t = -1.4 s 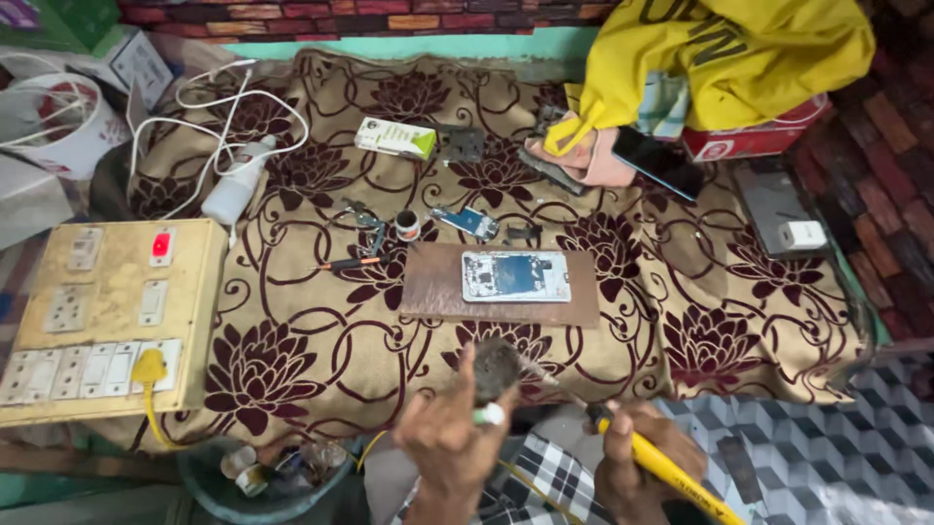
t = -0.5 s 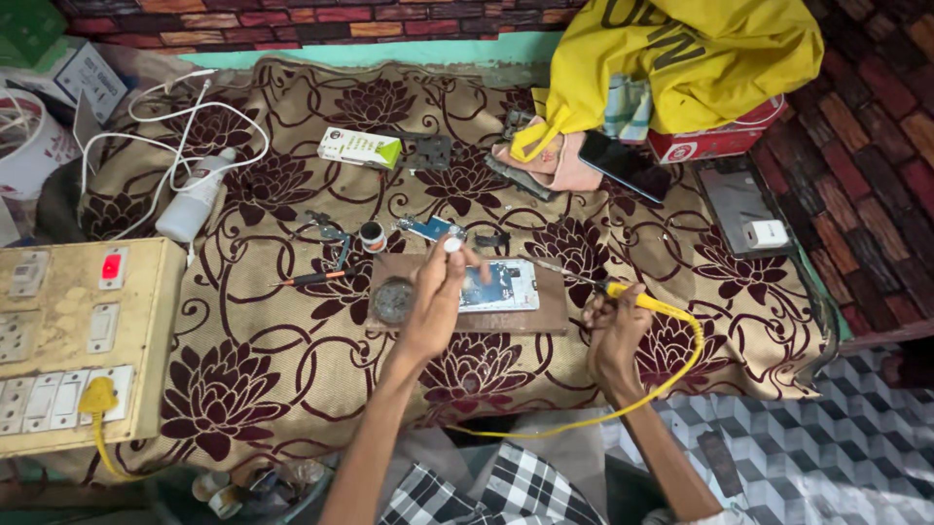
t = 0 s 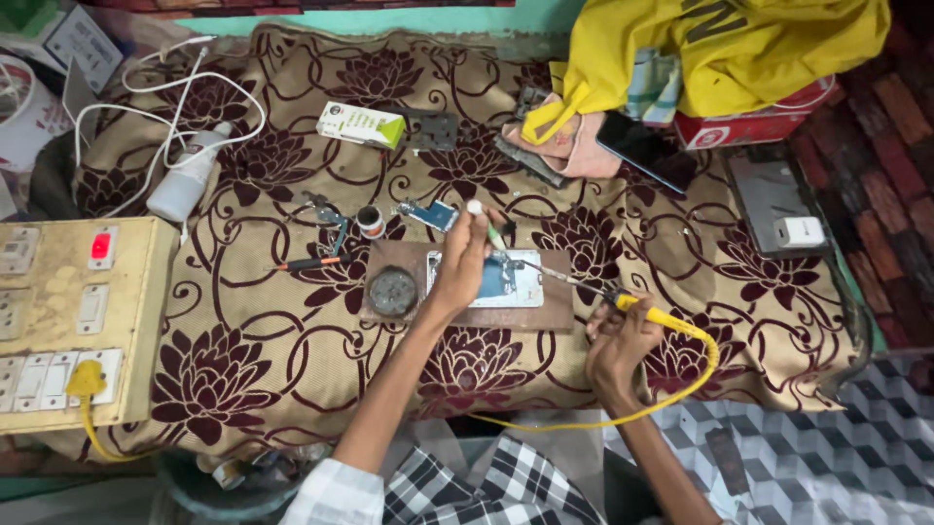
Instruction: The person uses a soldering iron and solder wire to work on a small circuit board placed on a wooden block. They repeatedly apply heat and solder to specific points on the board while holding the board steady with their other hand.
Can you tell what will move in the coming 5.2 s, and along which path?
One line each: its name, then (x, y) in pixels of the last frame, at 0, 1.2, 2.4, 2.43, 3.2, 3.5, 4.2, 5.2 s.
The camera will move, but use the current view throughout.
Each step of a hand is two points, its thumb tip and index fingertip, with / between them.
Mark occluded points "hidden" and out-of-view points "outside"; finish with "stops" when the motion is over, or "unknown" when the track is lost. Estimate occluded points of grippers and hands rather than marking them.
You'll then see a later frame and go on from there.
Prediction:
yellow soldering iron: (625, 302) (620, 303) (669, 286) (662, 286) (603, 288) (611, 288) (609, 300) (610, 292)
left hand: (479, 212)/(505, 225) (470, 213)/(490, 222) (469, 220)/(486, 227) (469, 220)/(486, 227) (471, 218)/(483, 227) (473, 220)/(483, 230) (477, 226)/(483, 228) (475, 231)/(484, 216)
right hand: (651, 298)/(623, 298) (646, 290)/(624, 296) (696, 278)/(682, 286) (686, 276)/(674, 286) (617, 268)/(610, 287) (627, 272)/(618, 288) (626, 287)/(621, 296) (629, 276)/(627, 289)

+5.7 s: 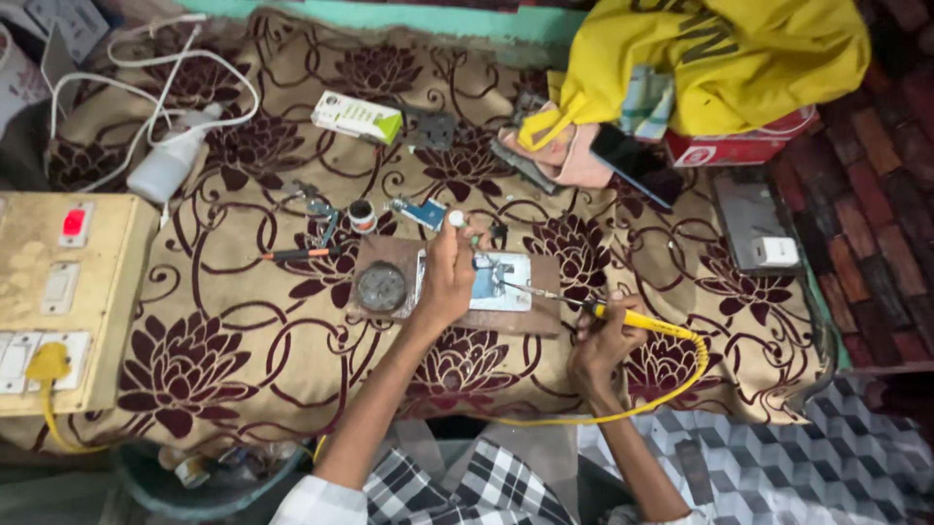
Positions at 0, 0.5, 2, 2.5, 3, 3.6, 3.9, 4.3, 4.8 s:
left hand: (466, 225)/(474, 233) (468, 230)/(475, 235) (461, 230)/(472, 234) (470, 244)/(482, 239) (471, 237)/(483, 241) (468, 241)/(477, 233) stops

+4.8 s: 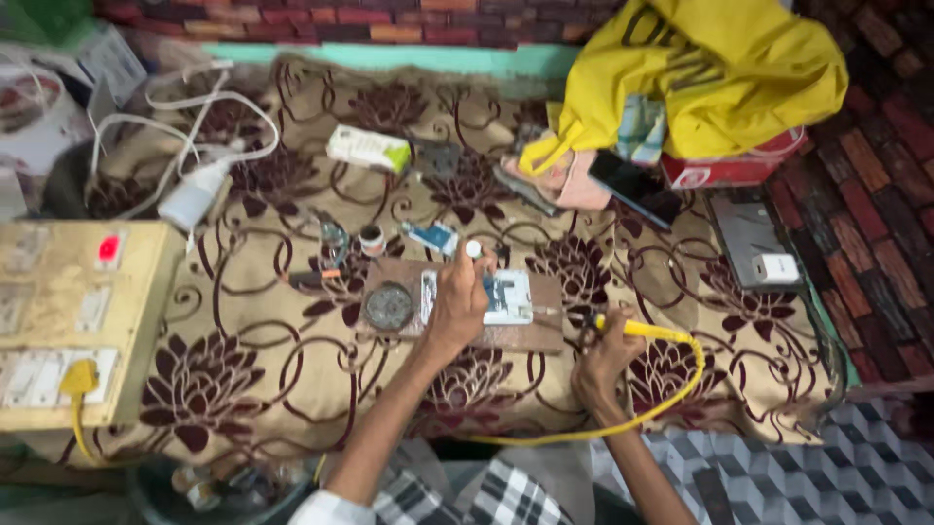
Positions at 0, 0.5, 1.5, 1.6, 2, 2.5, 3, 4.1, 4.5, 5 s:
green and white precision screwdriver: (482, 268) (470, 257) stops
left hand: (472, 262)/(482, 254) (467, 247)/(477, 248) stops
right hand: (617, 304)/(604, 320) (601, 314)/(596, 315) (609, 302)/(604, 319) (613, 304)/(608, 320) (612, 301)/(606, 316) (613, 305)/(610, 321) (616, 306)/(614, 322) (608, 305)/(603, 321) stops

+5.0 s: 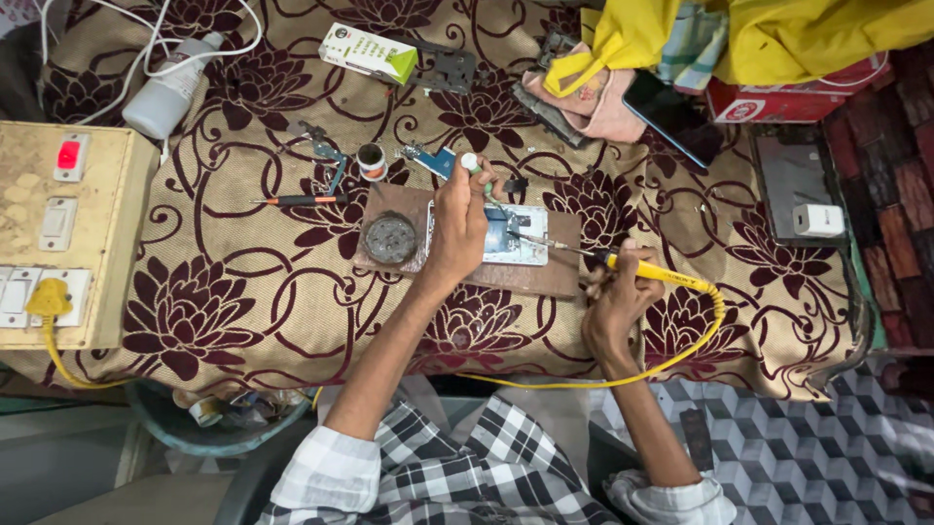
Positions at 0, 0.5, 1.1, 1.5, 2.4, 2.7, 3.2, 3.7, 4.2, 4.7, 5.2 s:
green and white precision screwdriver: (486, 185) (483, 183) (484, 187) (483, 182) (482, 179) (479, 181) (481, 182) (483, 187) (491, 169) (455, 229) (425, 235)
left hand: (480, 168)/(491, 173) (476, 171)/(487, 175) (477, 170)/(489, 178) (480, 171)/(490, 171) (473, 168)/(485, 166) (473, 165)/(485, 169) (474, 170)/(487, 167) (479, 173)/(485, 176) (481, 158)/(501, 162) (454, 219)/(465, 215) (424, 231)/(437, 235)
right hand: (628, 246)/(620, 261) (633, 257)/(632, 274) (630, 245)/(620, 264) (626, 250)/(621, 262) (629, 246)/(624, 266) (633, 244)/(624, 261) (631, 248)/(620, 263) (632, 246)/(626, 264) (652, 262)/(633, 264) (626, 253)/(617, 255) (648, 261)/(627, 269)

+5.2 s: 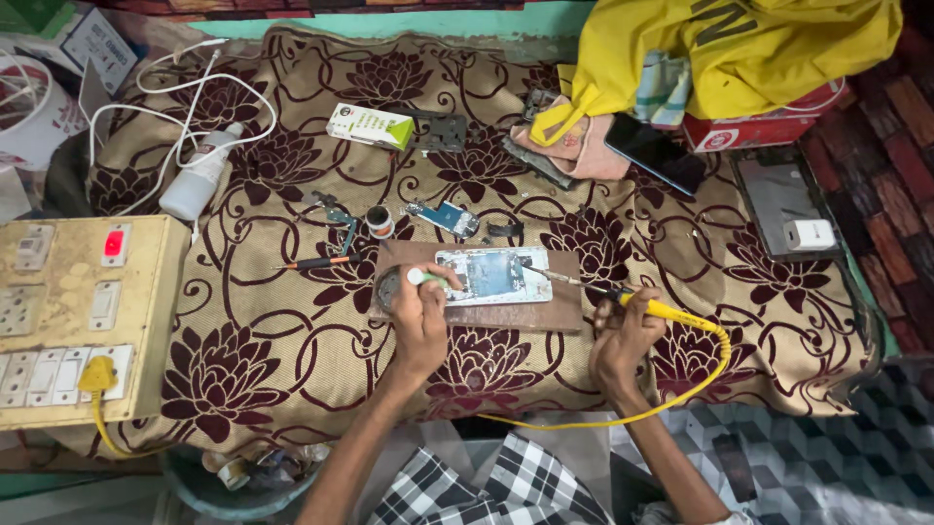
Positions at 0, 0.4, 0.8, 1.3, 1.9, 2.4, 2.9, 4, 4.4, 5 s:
green and white precision screwdriver: (433, 280) (448, 287) (438, 271) (449, 284) (447, 291) (451, 293) (431, 282) (430, 283) (429, 281) (342, 314)
left hand: (432, 277)/(445, 279) (445, 287)/(454, 281) (430, 270)/(443, 271) (446, 284)/(459, 283) (449, 290)/(452, 282) (454, 294)/(459, 288) (432, 281)/(445, 280) (436, 284)/(443, 281) (436, 279)/(444, 275) (328, 333)/(362, 299)
right hand: (646, 288)/(628, 297) (636, 281)/(629, 294) (636, 282)/(630, 296) (629, 281)/(625, 295) (624, 281)/(620, 296) (623, 282)/(620, 299) (624, 284)/(617, 300) (625, 286)/(623, 303) (626, 283)/(626, 300) (651, 291)/(643, 298)

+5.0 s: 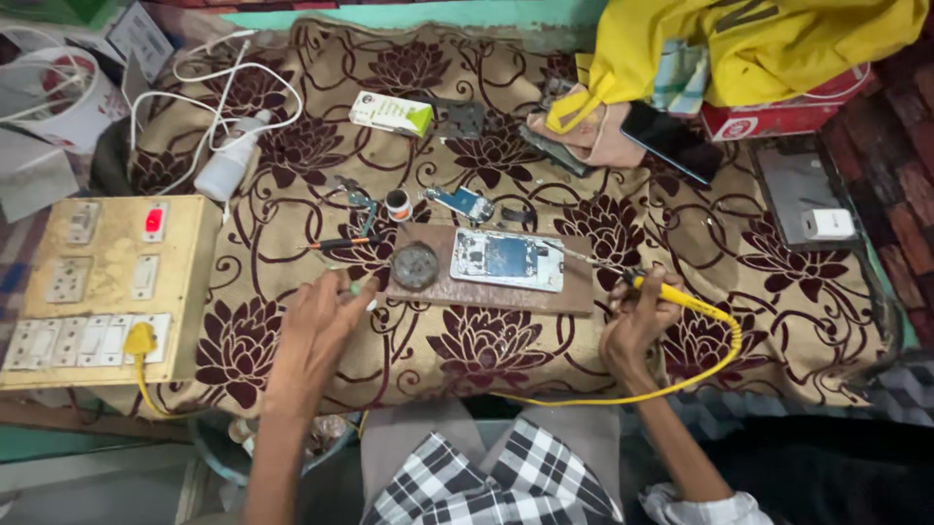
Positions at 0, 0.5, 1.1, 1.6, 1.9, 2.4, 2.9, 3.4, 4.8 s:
green and white precision screwdriver: (355, 287) (346, 269) stops
left hand: (342, 308)/(374, 275) (468, 300)/(446, 240) (515, 247)/(515, 209) (506, 198)/(525, 187) (470, 228)/(465, 225) (465, 211)/(454, 199) (466, 268)/(445, 246) (498, 286)/(496, 290) (514, 251)/(512, 251)

